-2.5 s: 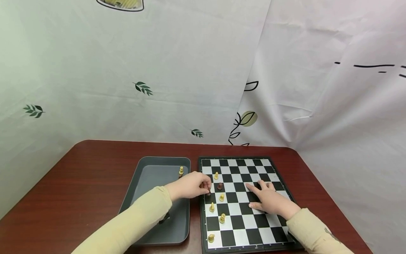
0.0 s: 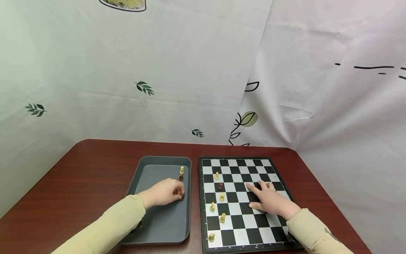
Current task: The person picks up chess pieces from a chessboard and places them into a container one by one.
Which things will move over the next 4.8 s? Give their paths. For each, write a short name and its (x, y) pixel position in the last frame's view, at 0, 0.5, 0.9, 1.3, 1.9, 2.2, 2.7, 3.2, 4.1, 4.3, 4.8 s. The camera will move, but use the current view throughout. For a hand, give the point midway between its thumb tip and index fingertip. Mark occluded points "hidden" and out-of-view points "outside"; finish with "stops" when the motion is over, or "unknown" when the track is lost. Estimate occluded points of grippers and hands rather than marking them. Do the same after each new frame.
left hand: (177, 199) (178, 200) (177, 200) (178, 195) (181, 193) (186, 194) (196, 196) (206, 202) (211, 209) stops

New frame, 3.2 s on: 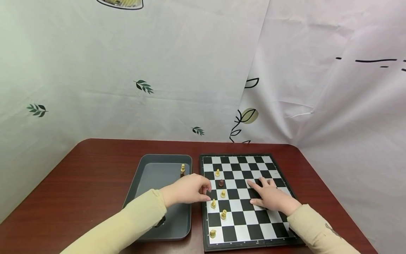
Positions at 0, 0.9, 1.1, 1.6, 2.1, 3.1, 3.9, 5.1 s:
cream chess bishop: (213, 204) (214, 204) (214, 204) (214, 204) (214, 203) (202, 190) (182, 197) hidden
left hand: (206, 199) (211, 206) (211, 206) (210, 207) (211, 206) (198, 195) (177, 201) unknown

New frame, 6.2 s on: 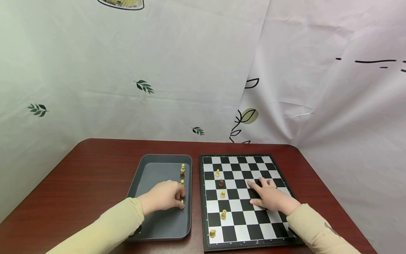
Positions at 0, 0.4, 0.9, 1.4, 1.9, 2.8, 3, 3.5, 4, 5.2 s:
short cream chess piece: (213, 233) (213, 233) (213, 233) (213, 233) (213, 233) (213, 232) (213, 232) (213, 232) (213, 233) (211, 212)
left hand: (178, 205) (180, 200) (186, 197) (195, 206) (203, 218) (212, 240) (212, 239) (212, 239) (211, 238) (208, 217)

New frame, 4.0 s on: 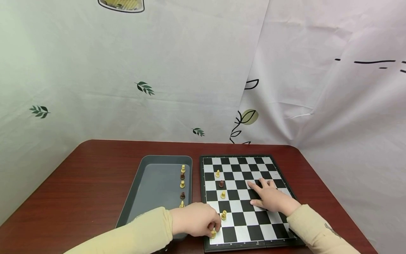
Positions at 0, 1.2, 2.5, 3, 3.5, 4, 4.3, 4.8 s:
short cream chess piece: (213, 234) (211, 213) (183, 173) (177, 169) (176, 169) stops
left hand: (212, 239) (208, 217) (179, 176) (174, 172) stops

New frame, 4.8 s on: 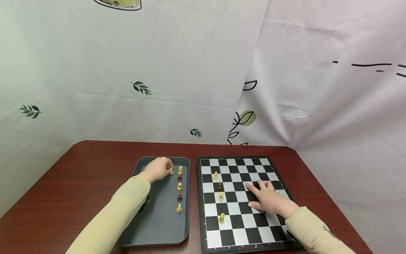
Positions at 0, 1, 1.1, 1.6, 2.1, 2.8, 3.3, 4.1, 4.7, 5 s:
left hand: (168, 172) (168, 169) (168, 170) (168, 170) (173, 171) (188, 175) (196, 179) (217, 196) (225, 211) (223, 217)

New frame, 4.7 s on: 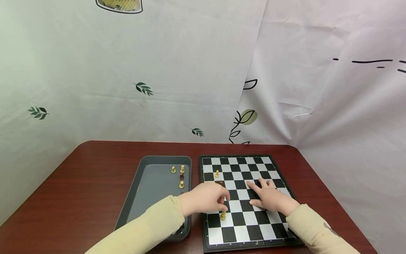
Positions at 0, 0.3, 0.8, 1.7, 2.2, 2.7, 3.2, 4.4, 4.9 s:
tall cream chess piece: (223, 216) (223, 216) (223, 215) (224, 214) (225, 215) (226, 210) (224, 205) (193, 184) (182, 175)
left hand: (226, 209) (223, 214) (220, 219) (221, 219) (223, 219) (224, 215) (221, 209) (189, 187) (178, 179)

